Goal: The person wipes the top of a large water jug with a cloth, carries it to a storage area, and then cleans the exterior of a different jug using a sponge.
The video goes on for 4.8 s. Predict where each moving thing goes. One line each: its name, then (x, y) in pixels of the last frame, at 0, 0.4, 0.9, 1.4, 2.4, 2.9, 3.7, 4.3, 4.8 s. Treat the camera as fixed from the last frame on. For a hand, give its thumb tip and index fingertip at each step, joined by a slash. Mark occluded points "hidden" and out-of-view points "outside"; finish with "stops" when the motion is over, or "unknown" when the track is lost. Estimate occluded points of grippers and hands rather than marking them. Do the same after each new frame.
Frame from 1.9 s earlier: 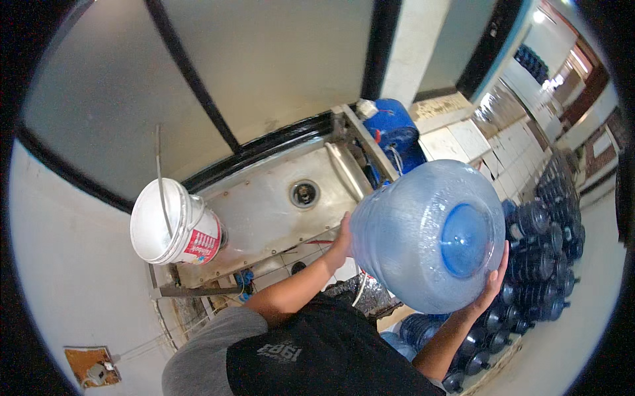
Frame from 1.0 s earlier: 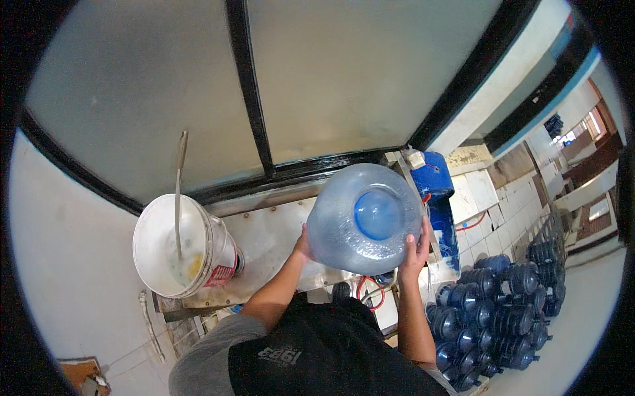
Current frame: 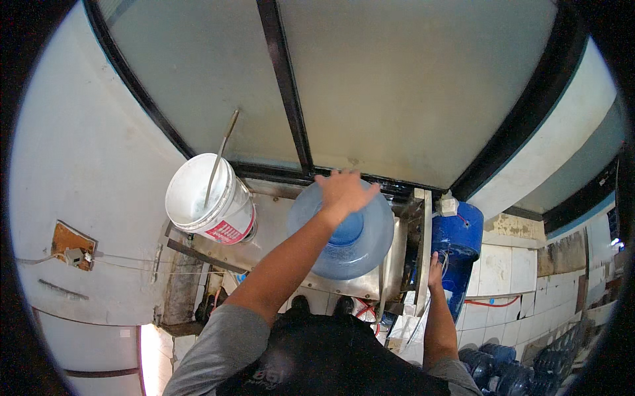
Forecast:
white water hose: (382, 289) (382, 289) (382, 289) (382, 289) (393, 309) (382, 292) (416, 313) (360, 305) (353, 312)
left hand: (376, 188)/(356, 177) (260, 259)/(261, 254) (401, 273)/(391, 255) (357, 303)/(338, 283) (346, 224)/(340, 209) (349, 224)/(343, 209) (351, 225)/(354, 192) (307, 233)/(301, 209) (350, 276)/(359, 254)
right hand: (436, 252)/(427, 261) (438, 251)/(429, 262) (440, 254)/(442, 255) (405, 236)/(410, 234) (428, 326)/(407, 306) (408, 331)/(409, 319) (433, 355)/(436, 338) (381, 352)/(386, 335) (370, 353)/(366, 340)

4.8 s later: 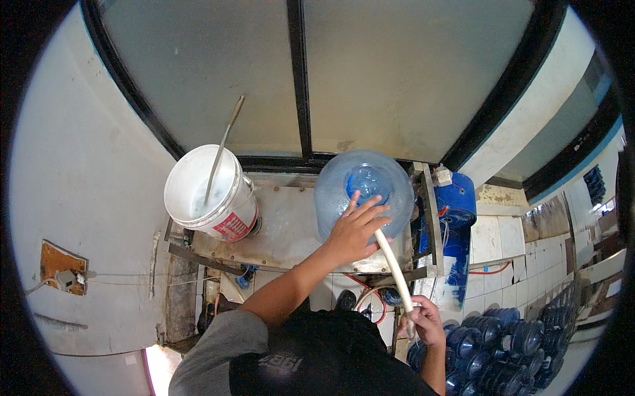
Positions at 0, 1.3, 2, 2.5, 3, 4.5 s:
white water hose: (397, 273) (431, 288) (440, 284) (433, 277) (437, 250) (453, 238)
left hand: (381, 243)/(387, 220) (441, 272)/(450, 242) (447, 274)/(458, 245) (441, 265)/(446, 233) (411, 230)/(410, 228) (427, 227)/(430, 204)
right hand: (414, 313)/(405, 304) (400, 212)/(395, 216) (402, 209)/(396, 215) (415, 211)/(404, 214) (435, 259)/(437, 244) (455, 252)/(454, 236)

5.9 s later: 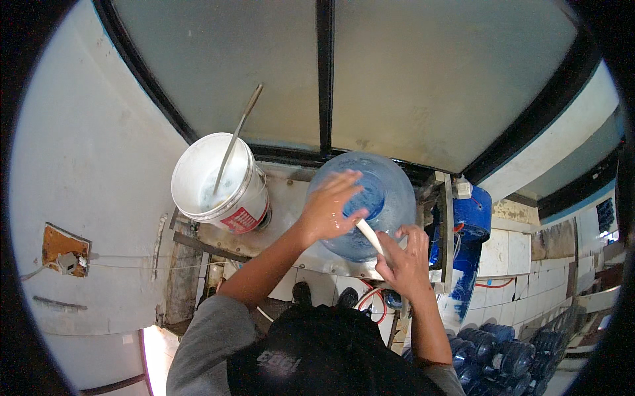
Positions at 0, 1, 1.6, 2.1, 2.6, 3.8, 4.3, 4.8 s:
large translucent blue water jug: (363, 205) (382, 206) (383, 205) (383, 209) (384, 209) (386, 213) (382, 214) (389, 218)
white water hose: (373, 240) (381, 221) (367, 207) (360, 229) (347, 229) (373, 220) (361, 215) (368, 218)
left hand: (360, 207)/(361, 183) (335, 238)/(333, 214) (331, 196)/(336, 190) (341, 186)/(347, 171) (336, 187)/(353, 186) (341, 201)/(350, 190) (336, 191)/(351, 184) (337, 206)/(348, 202)
right hand: (386, 260)/(385, 231) (381, 237)/(381, 209) (371, 223)/(370, 197) (367, 237)/(359, 212) (354, 234)/(341, 213) (373, 229)/(364, 205) (362, 225)/(355, 198) (371, 229)/(362, 201)

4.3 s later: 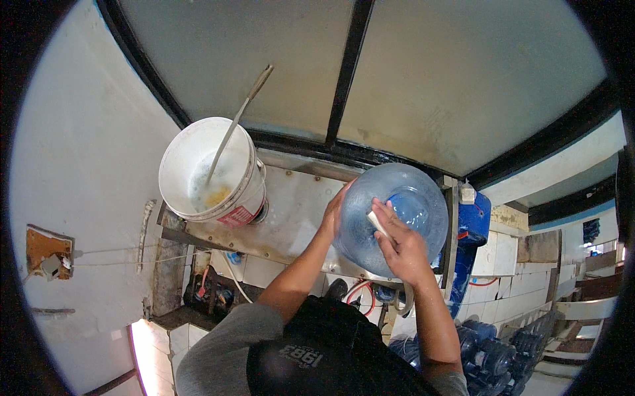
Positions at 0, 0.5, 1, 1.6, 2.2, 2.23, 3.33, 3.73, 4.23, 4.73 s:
left hand: (344, 191)/(358, 182) (341, 204)/(351, 199) (333, 222)/(342, 219) (335, 217)/(344, 211) (358, 187)/(364, 168) (363, 199)/(363, 175) (343, 194)/(357, 192) (365, 194)/(366, 179) (350, 234)/(347, 197) (346, 202)/(354, 193)
right hand: (379, 237)/(375, 208) (388, 241)/(382, 211) (390, 242)/(383, 215) (388, 241)/(380, 215) (377, 233)/(374, 205) (379, 233)/(376, 204) (380, 239)/(373, 218) (382, 230)/(376, 208) (381, 231)/(376, 211) (383, 240)/(379, 220)

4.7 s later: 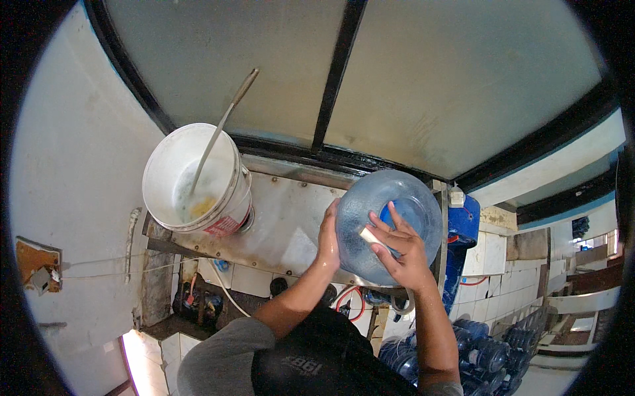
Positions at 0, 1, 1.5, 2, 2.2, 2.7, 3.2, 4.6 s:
white water hose: (370, 238) (367, 240) (377, 251) (375, 232) (376, 221) (378, 228) (365, 239) (370, 237)
left hand: (334, 209)/(341, 200) (323, 224)/(330, 218) (320, 225)/(328, 221) (340, 201)/(348, 186) (336, 230)/(335, 207) (351, 231)/(343, 197) (323, 213)/(332, 207) (354, 218)/(351, 186)
right hand: (373, 249)/(368, 229) (368, 250)/(362, 230) (370, 236)/(371, 213) (380, 243)/(377, 219) (378, 237)/(376, 214) (378, 242)/(374, 217) (368, 251)/(358, 227) (369, 247)/(363, 222)

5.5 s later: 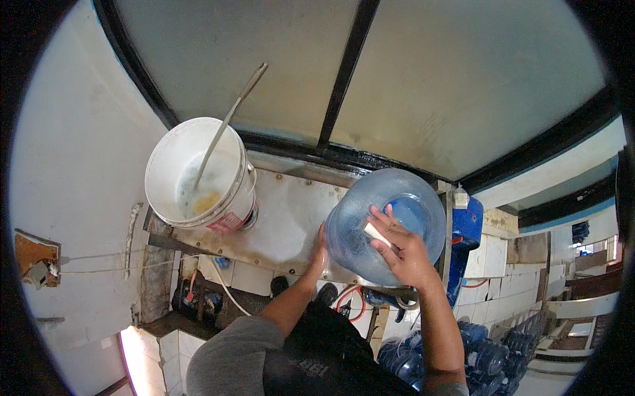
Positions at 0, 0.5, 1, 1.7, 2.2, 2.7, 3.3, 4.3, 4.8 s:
white water hose: (376, 235) (377, 236) (376, 242) (379, 240) (377, 229) (373, 222) (384, 225) stops
left hand: (328, 215)/(338, 213) (332, 206)/(347, 211) (330, 207)/(346, 210) (334, 208)/(346, 198) (334, 201)/(349, 195) (337, 180)/(354, 183) (351, 186)/(365, 176) (328, 224)/(341, 224) (337, 205)/(351, 193)
right hand: (374, 243)/(370, 219) (373, 244)/(369, 220) (373, 249)/(366, 224) (375, 250)/(368, 226) (375, 239)/(370, 216) (376, 234)/(371, 206) stops

